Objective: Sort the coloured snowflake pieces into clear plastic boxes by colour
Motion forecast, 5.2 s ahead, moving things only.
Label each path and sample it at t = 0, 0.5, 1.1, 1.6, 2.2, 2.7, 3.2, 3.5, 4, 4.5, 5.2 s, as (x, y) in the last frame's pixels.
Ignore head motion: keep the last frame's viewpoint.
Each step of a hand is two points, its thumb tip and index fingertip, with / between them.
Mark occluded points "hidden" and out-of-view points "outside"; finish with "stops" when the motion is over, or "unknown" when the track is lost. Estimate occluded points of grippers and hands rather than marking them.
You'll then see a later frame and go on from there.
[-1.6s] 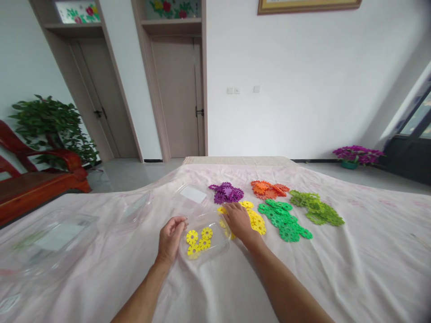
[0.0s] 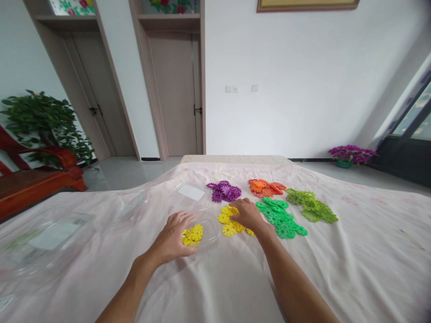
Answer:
bunch of yellow snowflake pieces: hidden hidden hidden hidden hidden hidden (223, 209) (210, 216) hidden hidden hidden
bunch of yellow snowflake pieces: hidden hidden hidden hidden hidden hidden (228, 231) (228, 231) (228, 229) (224, 214) hidden
right hand: (232, 218)/(230, 207) (234, 209)/(233, 211) (218, 206)/(214, 207) (229, 212)/(227, 211) (218, 203)/(214, 201) (223, 220)/(226, 216) (223, 209)/(226, 208) (212, 206)/(214, 202) (232, 234)/(228, 224) (230, 220)/(229, 215) (229, 209)/(226, 202)

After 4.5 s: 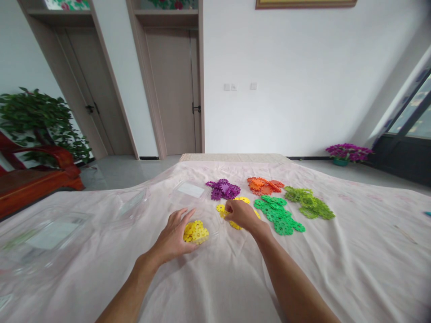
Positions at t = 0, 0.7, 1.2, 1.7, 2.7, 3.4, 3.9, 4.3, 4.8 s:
bunch of yellow snowflake pieces: hidden hidden hidden hidden hidden (236, 230) (234, 231) (232, 229) (212, 224)
right hand: (229, 218)/(228, 213) (228, 207)/(225, 200) (223, 212)/(224, 212) (226, 195)/(223, 201) (229, 219)/(229, 212) (229, 225)/(227, 215) (237, 232)/(230, 225) (238, 233)/(233, 224) (219, 211)/(218, 206)

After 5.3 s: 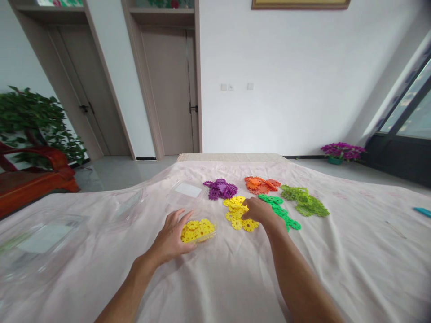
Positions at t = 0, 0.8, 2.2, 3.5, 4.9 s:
right hand: (244, 218)/(243, 207) (234, 205)/(236, 208) (240, 219)/(238, 209) (237, 230)/(234, 215) (251, 216)/(251, 205)

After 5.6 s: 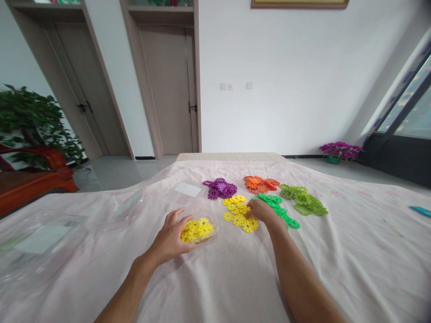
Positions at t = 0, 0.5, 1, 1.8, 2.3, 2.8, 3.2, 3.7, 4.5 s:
bunch of yellow snowflake pieces: (246, 210) (241, 208) (213, 209) hidden hidden hidden hidden hidden hidden
bunch of yellow snowflake pieces: hidden hidden hidden hidden (249, 226) (220, 208) hidden hidden hidden
right hand: (248, 217)/(248, 207) (246, 209)/(247, 208) (216, 209)/(216, 205) (254, 225)/(251, 215) (251, 230)/(248, 220) (224, 209)/(225, 209) (238, 205)/(233, 199) (241, 211)/(239, 204) (219, 206)/(213, 203)

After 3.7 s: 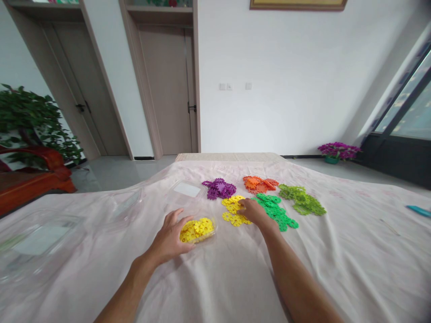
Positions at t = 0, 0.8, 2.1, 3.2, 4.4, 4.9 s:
right hand: (240, 211)/(239, 204) (218, 206)/(212, 203) (241, 202)/(238, 199) (224, 202)/(218, 198) (235, 204)/(231, 199) (240, 202)/(234, 197)

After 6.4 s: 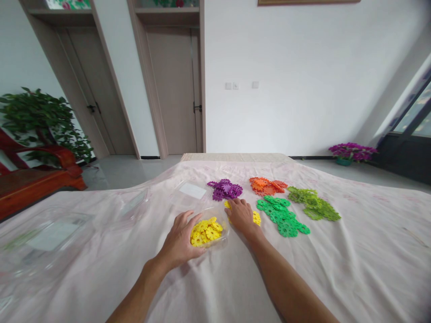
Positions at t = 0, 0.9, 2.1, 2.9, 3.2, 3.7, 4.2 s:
right hand: (228, 208)/(229, 205) (231, 207)/(229, 207) (229, 214)/(233, 207) (237, 210)/(233, 207) (238, 204)/(232, 197) (232, 200)/(227, 197) (258, 227)/(247, 209)

